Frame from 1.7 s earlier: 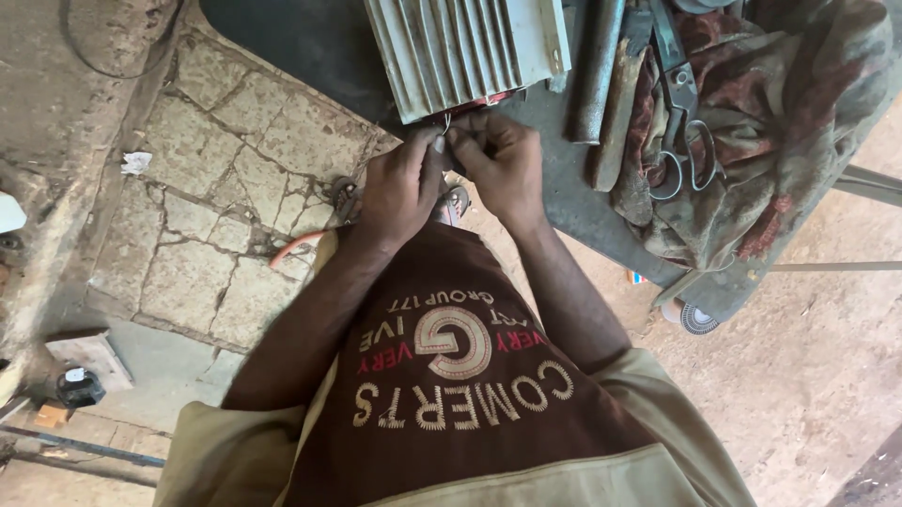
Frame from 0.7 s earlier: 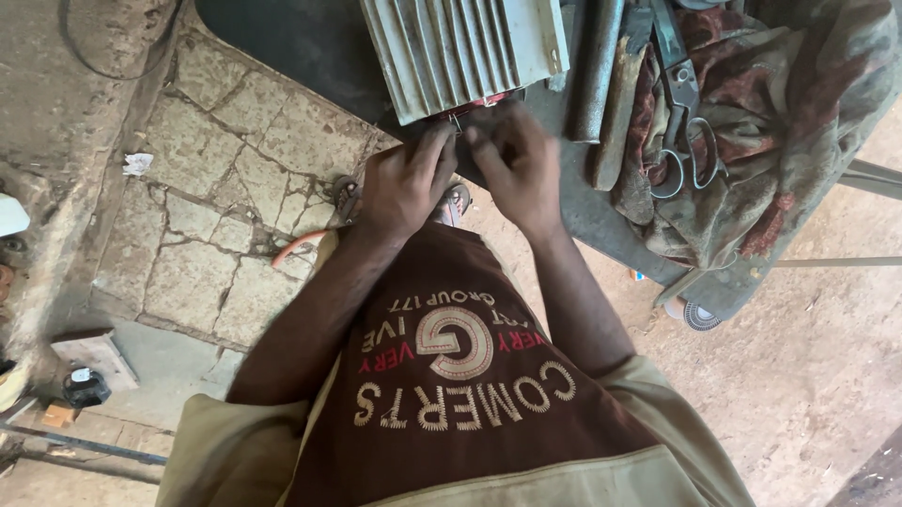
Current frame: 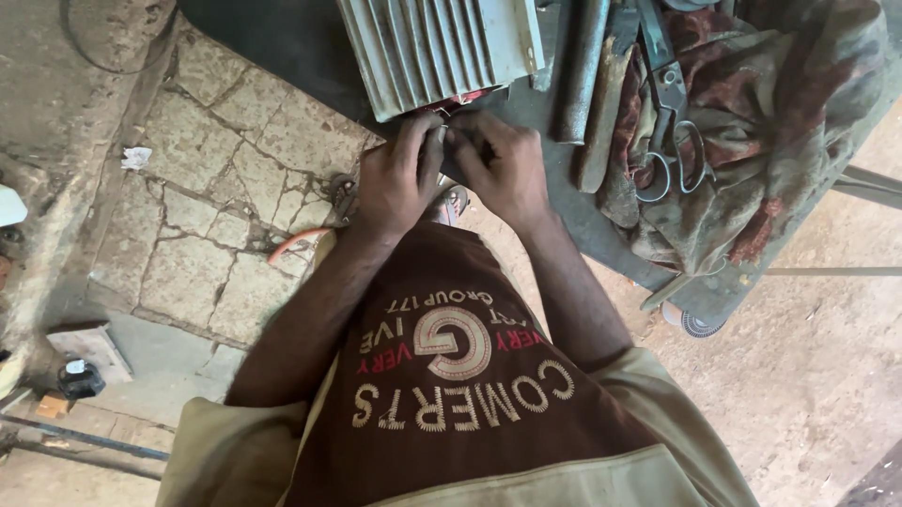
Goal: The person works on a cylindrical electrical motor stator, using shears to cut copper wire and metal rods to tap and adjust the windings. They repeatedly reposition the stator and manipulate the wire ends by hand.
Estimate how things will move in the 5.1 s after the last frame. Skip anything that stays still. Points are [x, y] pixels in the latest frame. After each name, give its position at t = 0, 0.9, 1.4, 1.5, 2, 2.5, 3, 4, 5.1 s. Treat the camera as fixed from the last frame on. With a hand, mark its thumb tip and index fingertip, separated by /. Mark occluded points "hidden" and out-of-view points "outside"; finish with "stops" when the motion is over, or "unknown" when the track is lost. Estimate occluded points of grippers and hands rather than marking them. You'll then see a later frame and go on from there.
finned metal motor stator: [440, 45] [440, 45] [440, 45] [440, 45] [440, 45] outside outside [407, 10] [409, 18]
thin white binding string: [444, 118] [426, 137] [406, 156] [407, 159] [395, 134] stops
left hand: [440, 133]/[436, 117] [440, 200]/[440, 175] [429, 231]/[426, 213] [427, 231]/[423, 211] [348, 144]/[313, 81] [360, 88]/outside [370, 91]/outside [368, 89]/outside [365, 68]/outside
right hand: [461, 138]/[458, 120] [459, 153]/[448, 163] [460, 143]/[453, 150] [459, 153]/[444, 159] [416, 138]/[431, 120] [387, 116]/[400, 102] [393, 100]/[400, 90] [401, 111]/[406, 86] [397, 109]/[392, 89]

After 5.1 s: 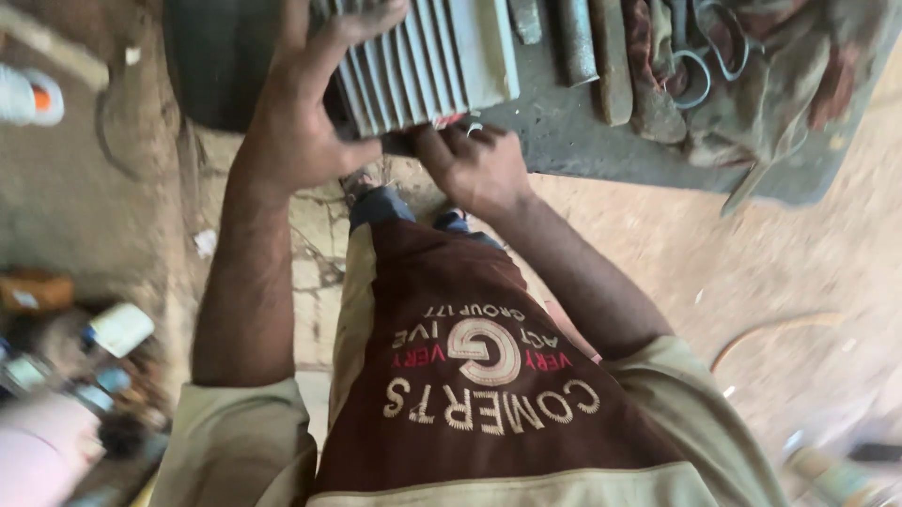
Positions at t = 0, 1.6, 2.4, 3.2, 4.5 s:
finned metal motor stator: [420, 59] [449, 88] [450, 42] stops
right hand: [432, 140]/[422, 124] [473, 140]/[486, 123] [542, 259]/[547, 258] [572, 331]/[579, 330] [439, 326]/[433, 314]

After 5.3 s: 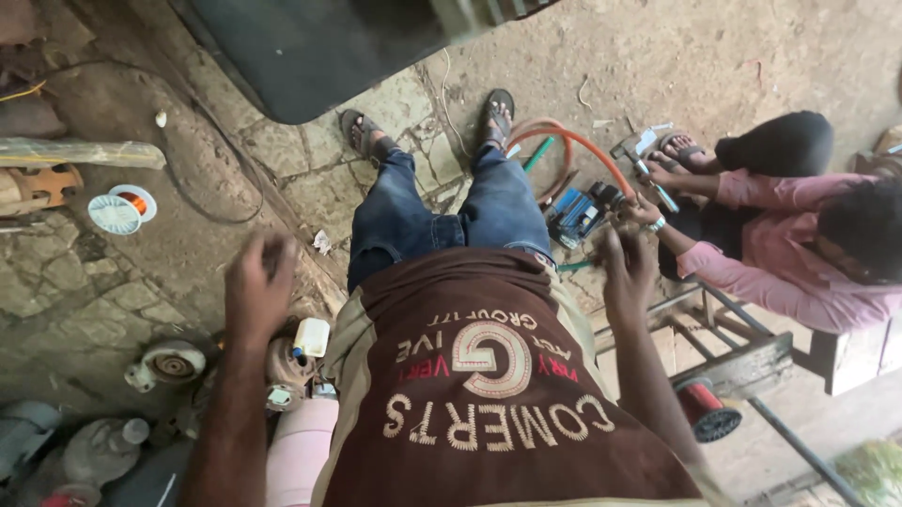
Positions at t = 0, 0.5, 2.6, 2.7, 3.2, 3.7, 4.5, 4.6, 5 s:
thin white binding string: [445, 85] hidden hidden hidden hidden hidden hidden hidden outside
left hand: [298, 246]/[290, 240] [452, 27]/[437, 2] unknown
right hand: [606, 238]/[600, 238] [440, 50]/[452, 20] unknown

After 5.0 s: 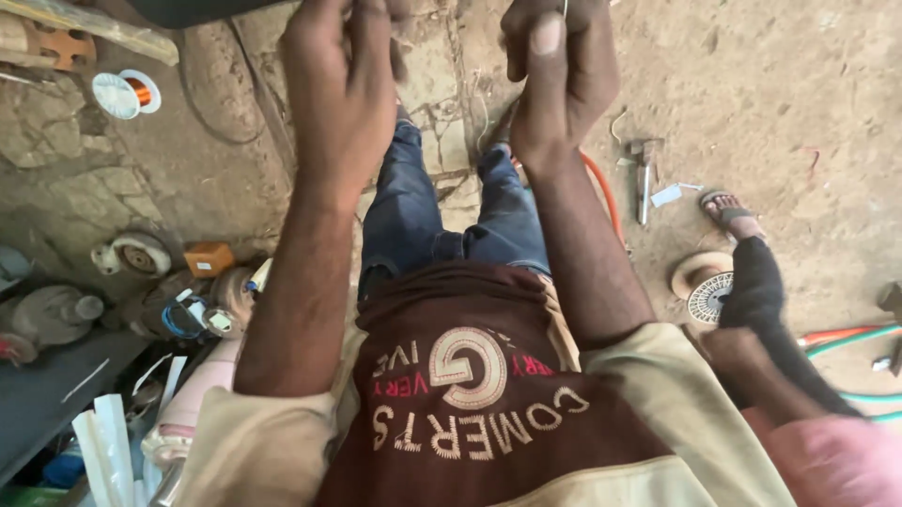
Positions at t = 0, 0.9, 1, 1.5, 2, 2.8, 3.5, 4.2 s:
wooden stick with black tip: hidden hidden hidden hidden hidden hidden outside [607, 211]
steel rod with flared end: hidden hidden hidden hidden hidden hidden outside [692, 140]
thin white binding string: [565, 11] [448, 6] [436, 6] hidden hidden hidden [424, 128] [424, 128]
left hand: outside/[393, 20] [399, 18]/[405, 48] [409, 2]/[398, 22] unknown
right hand: [551, 27]/[530, 17] [455, 11]/[471, 34] [453, 24]/[454, 35] [477, 32]/[472, 76] [472, 39]/[490, 86] outside outside [553, 283]/[593, 146]

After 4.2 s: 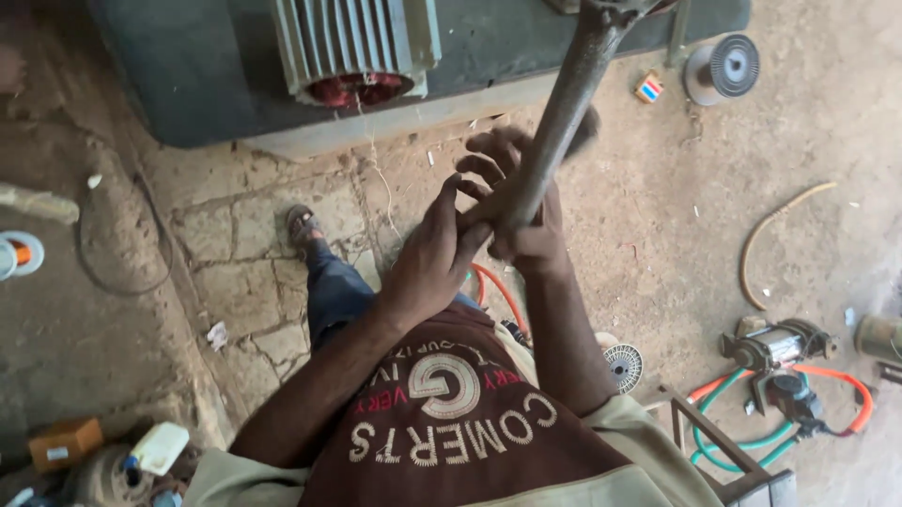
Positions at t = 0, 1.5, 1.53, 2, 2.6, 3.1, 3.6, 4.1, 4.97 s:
wooden stick with black tip: [524, 183] [340, 145] [342, 146] [342, 138] [363, 172] [362, 146] [341, 133] [337, 133] [289, 146]
steel rod with flared end: [561, 120] [565, 216] [557, 223] [475, 177] [465, 178] [475, 183] [420, 146] [475, 162] [322, 131]
left hand: [485, 229]/[456, 176] [311, 191]/[335, 206] [312, 192]/[335, 207] [312, 178]/[324, 200] [337, 200]/[347, 216] [339, 177]/[353, 196] [319, 165]/[333, 190] [325, 175]/[349, 185] [289, 177]/[316, 185]
right hand: [501, 236]/[505, 142] [479, 209]/[484, 208] [472, 205]/[478, 206] [445, 203]/[455, 208] [438, 202]/[453, 215] [451, 207]/[463, 219] [417, 184]/[433, 188] [446, 194]/[458, 201] [351, 179]/[352, 148]

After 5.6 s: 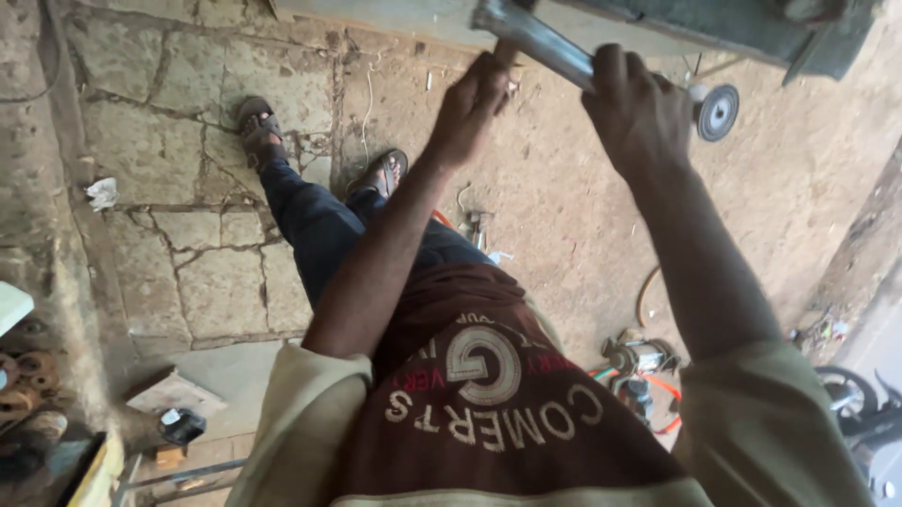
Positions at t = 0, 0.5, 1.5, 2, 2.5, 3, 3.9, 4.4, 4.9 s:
wooden stick with black tip: [505, 49] [510, 43] [497, 56] [463, 32] [561, 73] [618, 119] outside outside outside
steel rod with flared end: [561, 56] [557, 116] [568, 64] [611, 113] [515, 101] [552, 128] [535, 105] outside outside
left hand: [500, 78]/[507, 95] [490, 94]/[499, 82] [482, 85]/[497, 101] [446, 66]/[430, 78] [533, 106]/[493, 78] [586, 136]/[554, 113] [553, 23]/[500, 49] outside outside
right hand: [594, 86]/[608, 75] [572, 116]/[600, 109] [599, 103]/[618, 93] [592, 149]/[618, 146] [503, 143]/[525, 134] [523, 157]/[538, 166] [512, 160]/[528, 146] [561, 47]/[591, 19] [579, 92]/[625, 81]

